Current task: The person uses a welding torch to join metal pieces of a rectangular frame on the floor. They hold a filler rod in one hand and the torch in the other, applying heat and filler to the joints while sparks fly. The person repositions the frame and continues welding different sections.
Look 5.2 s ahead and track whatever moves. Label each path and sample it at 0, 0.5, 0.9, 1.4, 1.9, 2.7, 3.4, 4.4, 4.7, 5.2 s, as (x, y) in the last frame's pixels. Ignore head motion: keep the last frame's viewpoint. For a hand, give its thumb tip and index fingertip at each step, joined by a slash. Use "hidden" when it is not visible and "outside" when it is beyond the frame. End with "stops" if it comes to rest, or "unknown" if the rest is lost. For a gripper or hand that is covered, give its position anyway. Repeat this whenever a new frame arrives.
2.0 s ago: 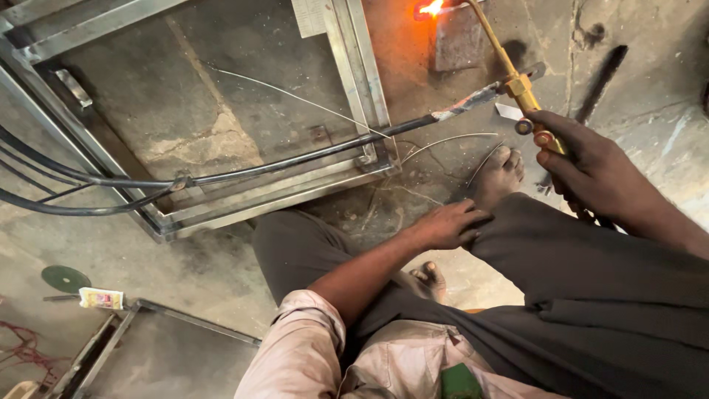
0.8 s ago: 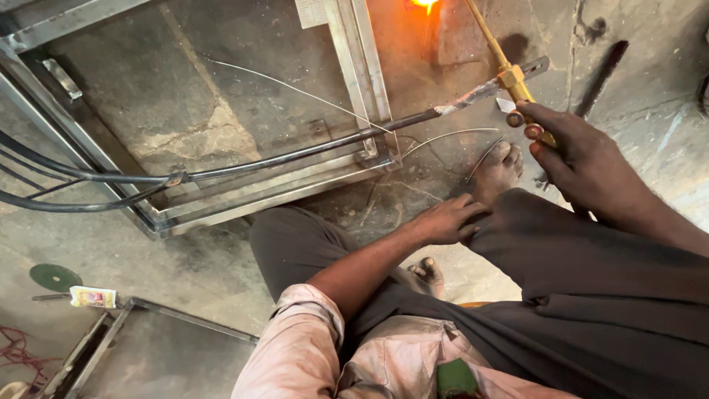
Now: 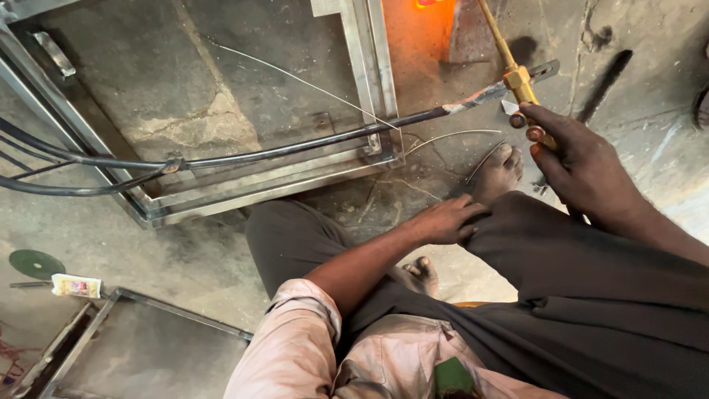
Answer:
brass gas torch: (520, 83) (520, 82) (518, 82) (517, 81) (515, 82) (515, 80) (534, 72) stops
right hand: (534, 148)/(527, 106) (535, 151)/(529, 106) (532, 151)/(526, 109) (531, 151)/(524, 108) (528, 151)/(523, 109) (529, 150)/(523, 106) (548, 140)/(553, 88) stops

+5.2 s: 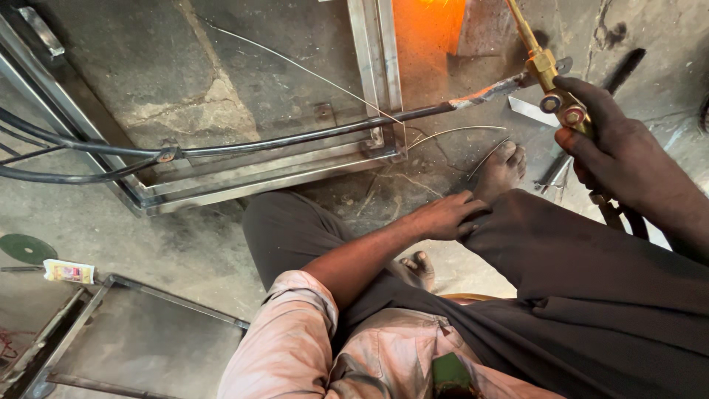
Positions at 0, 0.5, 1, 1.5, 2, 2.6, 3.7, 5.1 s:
brass gas torch: (543, 67) (542, 66) (538, 69) (537, 68) (545, 67) (537, 68) (532, 68) (642, 112)
left hand: (475, 232)/(490, 209) (474, 230)/(490, 208) (474, 232)/(489, 209) (474, 231)/(490, 210) (474, 231)/(489, 210) (474, 230)/(490, 209) (474, 231)/(490, 209) (493, 216)/(510, 201)
right hand: (561, 139)/(567, 87) (557, 137)/(560, 83) (554, 137)/(559, 86) (550, 135)/(558, 85) (561, 139)/(567, 86) (557, 137)/(559, 85) (551, 135)/(554, 85) (636, 183)/(640, 151)

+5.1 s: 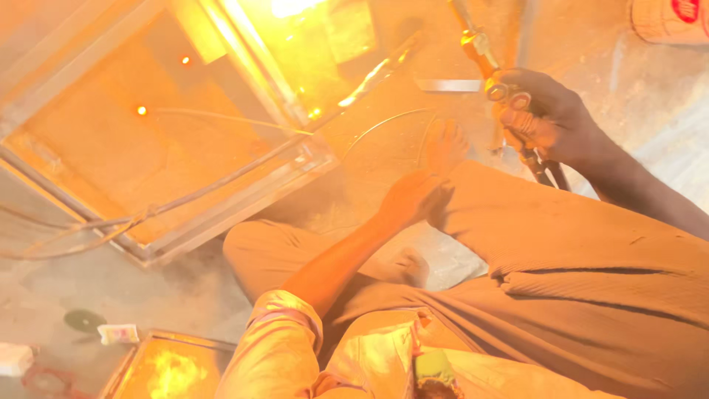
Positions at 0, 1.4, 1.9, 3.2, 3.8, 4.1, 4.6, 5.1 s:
brass gas torch: (481, 53) (499, 60) (478, 58) (596, 278) (483, 261) (492, 239) (512, 188) (515, 168)
small flat metal strip: (452, 85) (422, 121) (411, 137) stops
left hand: (437, 191)/(446, 172) (420, 140)/(413, 125) (390, 209)/(395, 194) (382, 215)/(387, 203) (375, 278)/(378, 263) (355, 310)/(352, 301) (335, 301)/(320, 294) (267, 355)/(227, 352)
right hand: (507, 117)/(500, 87) (519, 129)/(526, 93) (494, 118)/(495, 101) (603, 326)/(608, 325) (508, 317)/(507, 296) (515, 290)/(516, 271) (536, 240)/(527, 223) (538, 224)/(532, 213)

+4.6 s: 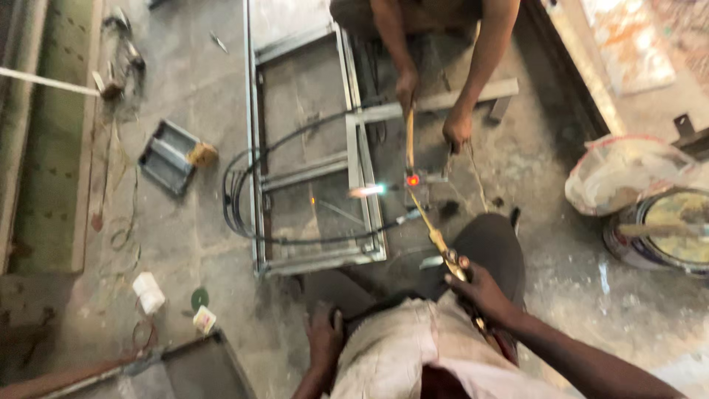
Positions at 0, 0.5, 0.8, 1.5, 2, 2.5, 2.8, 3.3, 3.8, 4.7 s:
brass gas torch: (439, 242) (444, 235) (450, 230) (515, 236) (509, 231) (519, 229) (550, 235) (546, 232) (549, 231) (525, 223)
curved black tube frame: (237, 216) (237, 216) (237, 216) (237, 216) (235, 203) (229, 201) (204, 186) (200, 194) (214, 199) (236, 208)
left hand: (340, 313)/(334, 306) (290, 306)/(273, 299) (306, 306)/(289, 298) (327, 205)/(327, 200) (335, 235)/(336, 234) (328, 231)/(324, 225) (257, 162)/(251, 163) (241, 142)/(227, 144) unknown
right hand: (449, 279)/(451, 274) (452, 270)/(456, 272) (457, 268)/(460, 270) (506, 273)/(508, 280) (505, 270)/(507, 273) (514, 270)/(513, 271) (538, 280)/(530, 271) (537, 275)/(530, 270) (538, 274)/(529, 268) (525, 263)/(518, 258)

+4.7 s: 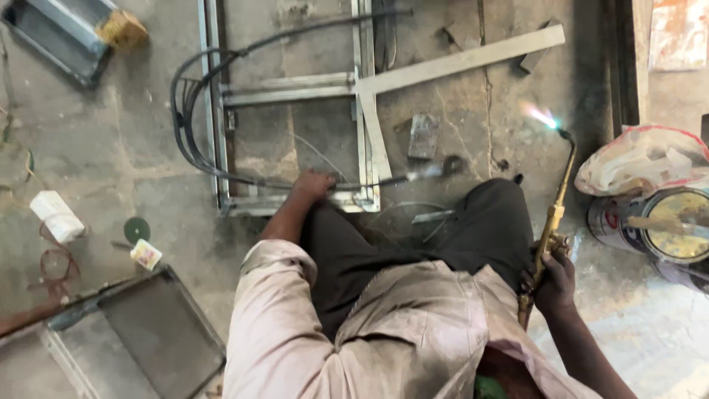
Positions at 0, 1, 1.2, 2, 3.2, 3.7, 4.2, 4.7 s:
brass gas torch: (555, 215) (544, 217) (546, 218) (558, 224) (554, 205) (546, 196) stops
steel L-shaped square: (421, 73) (421, 73) (445, 56) (505, 59) (474, 63) (420, 16) (417, 8) (399, 19)
left hand: (328, 193)/(333, 185) (385, 144)/(366, 128) (379, 141)/(356, 121) (425, 125)/(419, 128) (400, 133)/(386, 134) (372, 102)/(350, 82) (371, 94)/(348, 73) (382, 95)/(354, 73)
right hand: (547, 257)/(536, 248) (544, 257)/(529, 252) (547, 257)/(533, 252) (558, 262)/(541, 251) (545, 245)/(538, 238) (538, 232)/(531, 228) stops

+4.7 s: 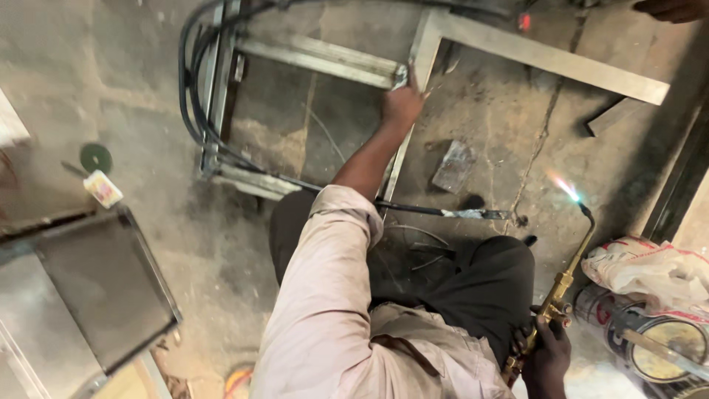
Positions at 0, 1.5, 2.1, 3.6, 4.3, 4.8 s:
brass gas torch: (563, 285) (554, 273) (554, 284) (549, 296) (548, 291) (546, 288)
curved black tube frame: (199, 100) (199, 100) (199, 100) (188, 97) (195, 84) (208, 99)
steel L-shaped square: (504, 42) (406, 119) (396, 148) stops
left hand: (429, 95)/(407, 58) (405, 102)/(402, 105) (387, 200)/(393, 190) (341, 190)/(351, 186) (342, 194)/(352, 184) (264, 257)/(260, 247)
right hand: (542, 321)/(534, 311) (535, 314)/(529, 304) (533, 320)/(528, 310) (531, 330)/(525, 316) (529, 334)/(521, 314) (518, 329)/(521, 320)

